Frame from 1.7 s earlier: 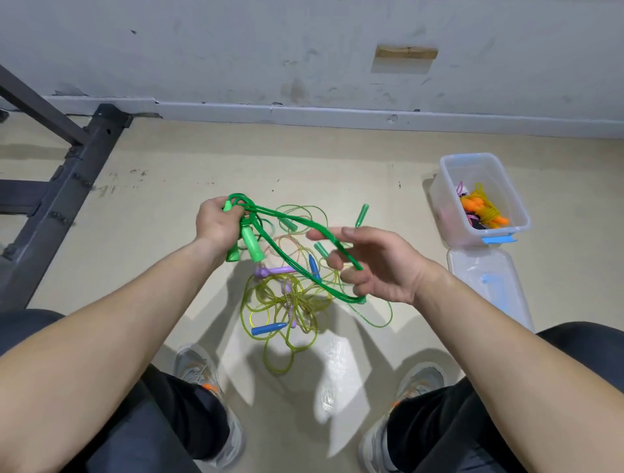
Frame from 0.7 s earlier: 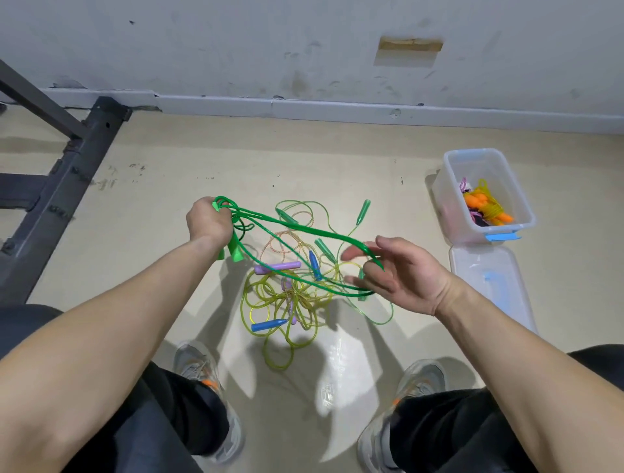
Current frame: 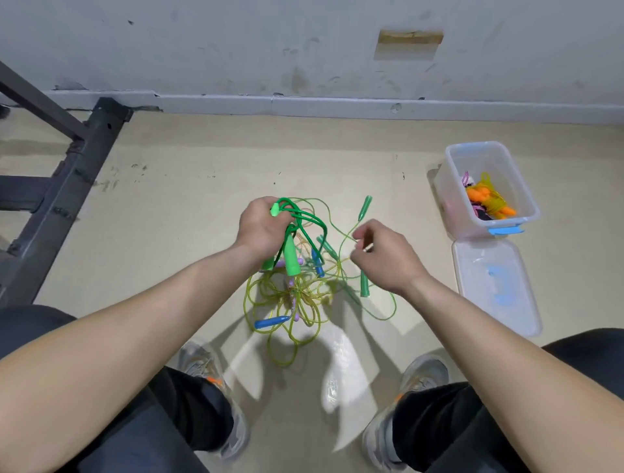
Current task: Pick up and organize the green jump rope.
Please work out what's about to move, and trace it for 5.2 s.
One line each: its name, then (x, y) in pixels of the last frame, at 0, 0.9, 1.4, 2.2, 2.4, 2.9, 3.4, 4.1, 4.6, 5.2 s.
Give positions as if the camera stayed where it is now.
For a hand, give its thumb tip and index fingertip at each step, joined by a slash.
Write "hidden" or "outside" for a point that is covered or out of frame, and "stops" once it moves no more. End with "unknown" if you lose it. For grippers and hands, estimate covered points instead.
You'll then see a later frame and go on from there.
green jump rope with light green handles: (292, 234) (311, 238) (314, 239) (296, 239) (295, 240) (276, 227) (297, 237) (255, 242) (302, 237) (304, 239)
left hand: (286, 214)/(294, 212) (308, 224)/(316, 222) (308, 223)/(317, 219) (293, 235)/(300, 233) (286, 233)/(293, 229) (259, 220)/(263, 215) (291, 217)/(299, 209) (247, 220)/(248, 215) (309, 219)/(318, 209) (306, 207)/(311, 215)
right hand: (358, 251)/(355, 240) (331, 233)/(335, 219) (304, 260)/(325, 244) (343, 248)/(336, 261) (347, 239)/(356, 220) (411, 239)/(403, 246) (323, 237)/(323, 230) (362, 223)/(367, 242) (332, 236)/(337, 188) (325, 224)/(320, 254)

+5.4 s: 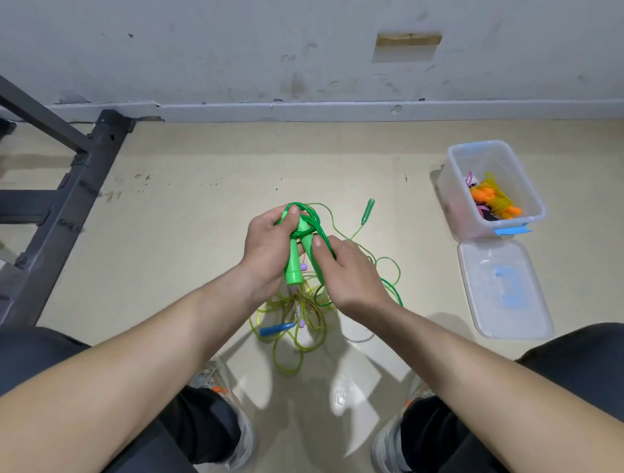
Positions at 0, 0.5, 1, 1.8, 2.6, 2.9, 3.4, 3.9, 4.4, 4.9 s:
green jump rope with light green handles: (304, 242) (311, 239) (316, 244) (315, 255) (329, 254) (314, 226) (329, 259) (323, 222) (327, 259) (336, 240)
left hand: (296, 211)/(311, 220) (293, 194)/(314, 217) (321, 210)/(309, 220) (319, 225)/(303, 235) (330, 226)/(324, 235) (297, 204)/(300, 221) (324, 232)/(314, 236) (306, 204)/(317, 216) (321, 235)/(306, 239) (324, 218)/(320, 232)
right hand: (313, 238)/(318, 264) (297, 253)/(301, 256) (312, 261)/(311, 250) (310, 273)/(306, 267) (363, 202)/(364, 226) (314, 258)/(299, 261) (333, 252)/(342, 244) (329, 249)/(320, 266) (335, 250)/(341, 247) (343, 213)/(347, 238)

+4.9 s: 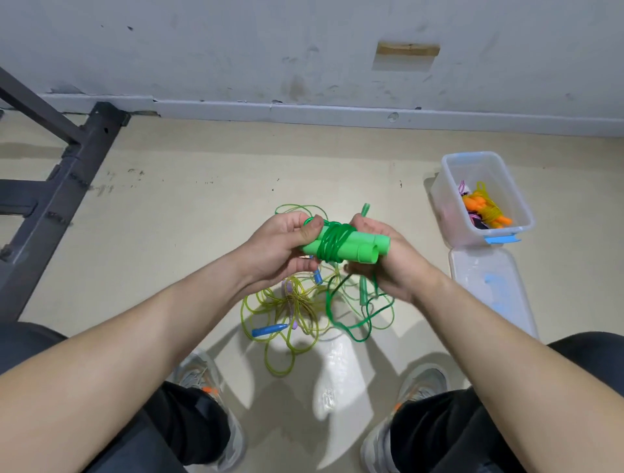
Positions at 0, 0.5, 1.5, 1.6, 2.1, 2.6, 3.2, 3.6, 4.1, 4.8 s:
green jump rope with light green handles: (337, 243) (319, 242) (309, 222) (303, 219) (304, 233) (329, 233) (322, 266) (334, 239) (325, 241) (320, 242)
left hand: (326, 220)/(321, 234) (310, 229)/(290, 235) (288, 208)/(289, 222) (282, 207)/(279, 218) (292, 221)/(274, 224) (306, 216)/(304, 228) (319, 252)/(300, 249) (311, 221)/(309, 233) (308, 225)/(291, 230) (300, 225)/(288, 229)
right hand: (345, 217)/(348, 240) (317, 271)/(326, 268) (315, 283)/(315, 285) (321, 293)/(313, 292) (325, 245)/(326, 253) (347, 249)/(341, 252) (328, 270)/(341, 259) (354, 210)/(352, 242) (332, 276)/(343, 286) (343, 251)/(345, 260)

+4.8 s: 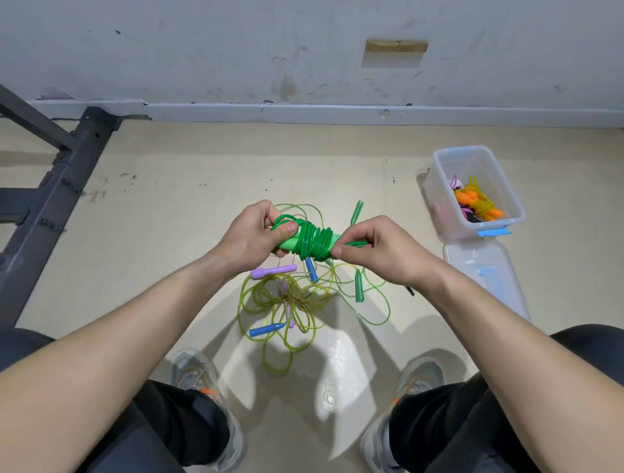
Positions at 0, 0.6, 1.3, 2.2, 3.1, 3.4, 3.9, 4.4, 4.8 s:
green jump rope with light green handles: (310, 240) (306, 258) (319, 255) (312, 259) (309, 259) (302, 256) (310, 264) stops
left hand: (291, 224)/(279, 229) (295, 245)/(295, 221) (337, 273)/(335, 251) (334, 254)/(332, 242) (330, 246)/(328, 238) (322, 237)/(324, 230) (336, 251)/(330, 248) (341, 248)/(330, 248) (341, 250)/(326, 244)
right hand: (333, 248)/(335, 257) (326, 245)/(324, 258) (337, 219)/(336, 235) (343, 231)/(330, 235) (342, 211)/(340, 220) (336, 213)/(326, 218) (332, 231)/(345, 254) (336, 240)/(359, 248) (334, 238)/(359, 241)

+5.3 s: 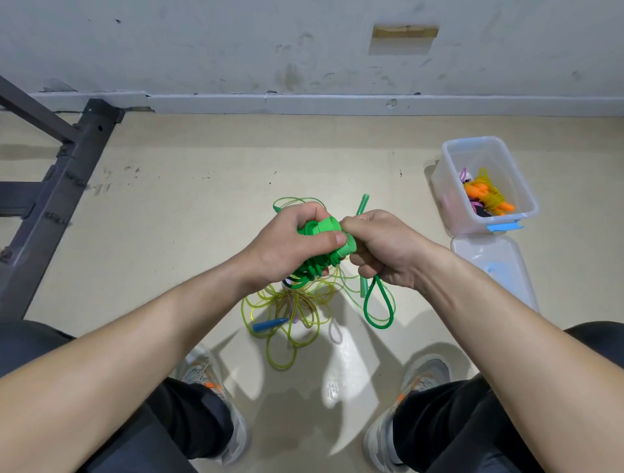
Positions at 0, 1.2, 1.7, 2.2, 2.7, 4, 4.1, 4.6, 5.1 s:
green jump rope with light green handles: (320, 254) (312, 249) (331, 221) (312, 238) (308, 231) (331, 262) (331, 262) (325, 262) (315, 255)
left hand: (344, 236)/(328, 236) (317, 215)/(319, 223) (330, 232)/(329, 202) (308, 223)/(318, 231) (302, 214)/(317, 223) (309, 239)/(317, 245) (309, 232)/(318, 242) (310, 220)/(312, 231) (297, 216)/(304, 223)
right hand: (340, 235)/(365, 237) (331, 232)/(352, 244) (349, 229)/(352, 243) (334, 255)/(332, 254) (318, 273)/(308, 258) (341, 183)/(339, 217) (344, 190)/(349, 216) (340, 205)/(322, 198) (324, 203)/(322, 229)

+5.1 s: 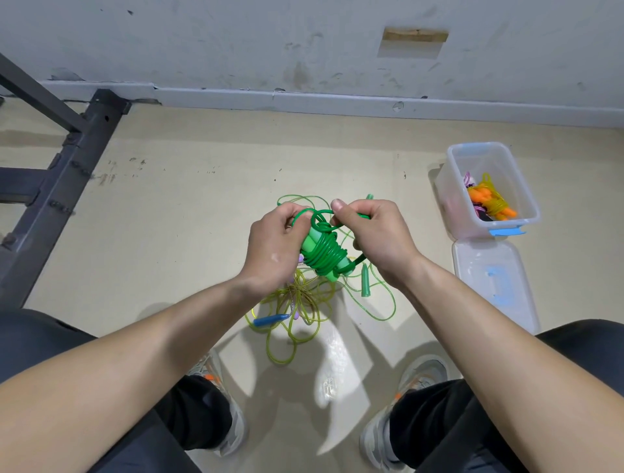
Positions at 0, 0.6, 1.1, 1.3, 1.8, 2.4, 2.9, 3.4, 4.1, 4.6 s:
green jump rope with light green handles: (324, 251) (332, 252) (329, 252) (320, 248) (320, 248) (326, 242) (328, 239) (334, 245) (341, 244) (405, 200)
left hand: (307, 211)/(314, 218) (310, 218)/(319, 227) (320, 225)/(327, 229) (315, 222)/(317, 222) (311, 228)/(319, 219) (315, 225)/(333, 212) (304, 215)/(314, 216) (287, 207)/(303, 220) (267, 196)/(279, 208) (368, 144)/(363, 158)
right hand: (335, 200)/(332, 225) (341, 203)/(341, 213) (332, 209)/(332, 219) (327, 215)/(328, 225) (321, 225)/(327, 231) (335, 225)/(335, 226) (335, 217)/(326, 217) (314, 258)/(321, 227) (330, 265)/(339, 235) (376, 217)/(399, 206)

